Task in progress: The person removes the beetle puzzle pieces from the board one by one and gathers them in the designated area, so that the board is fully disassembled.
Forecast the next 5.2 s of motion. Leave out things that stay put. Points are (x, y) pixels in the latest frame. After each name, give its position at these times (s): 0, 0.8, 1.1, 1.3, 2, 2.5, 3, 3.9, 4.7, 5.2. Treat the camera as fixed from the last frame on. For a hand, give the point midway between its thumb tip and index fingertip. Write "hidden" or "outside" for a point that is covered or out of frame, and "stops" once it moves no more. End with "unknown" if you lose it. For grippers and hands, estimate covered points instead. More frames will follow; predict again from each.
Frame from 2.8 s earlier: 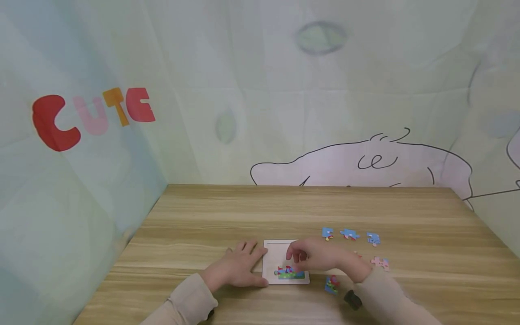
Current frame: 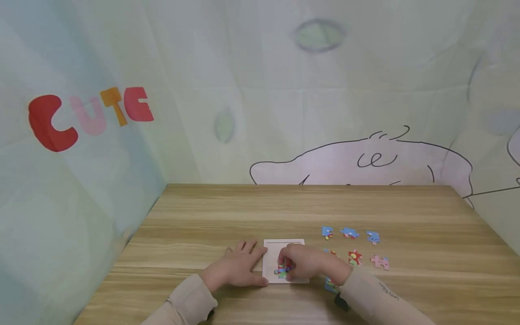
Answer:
green-edged multicolored puzzle piece: (284, 271) (283, 270) (283, 270) (284, 270) (291, 266) (314, 261) (336, 272) (356, 286) stops
right hand: (276, 271) (275, 270) (275, 268) (274, 266) (283, 259) (304, 257) (326, 264) (345, 279) stops

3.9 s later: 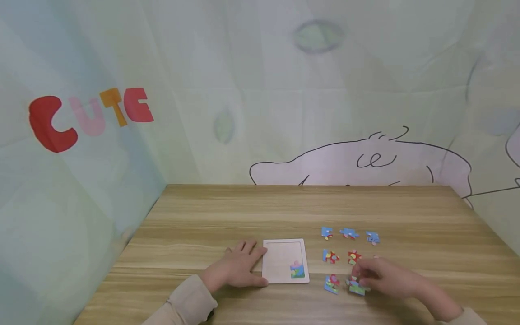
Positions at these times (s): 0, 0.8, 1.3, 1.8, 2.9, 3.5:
right hand: (344, 279) (346, 282) (346, 282) (345, 278) (309, 260) (292, 259)

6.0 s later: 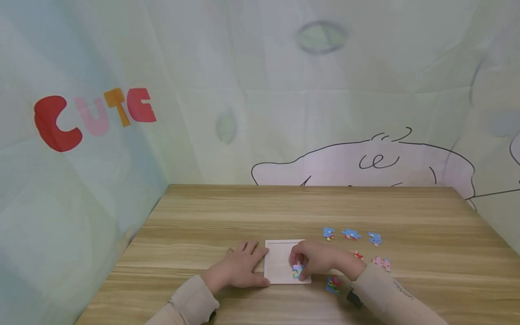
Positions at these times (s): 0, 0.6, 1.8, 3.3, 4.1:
blue, green and pink corner puzzle piece: (298, 270) (299, 270) (331, 270) (387, 293) hidden
right hand: (287, 271) (288, 266) (318, 262) (372, 284) unknown

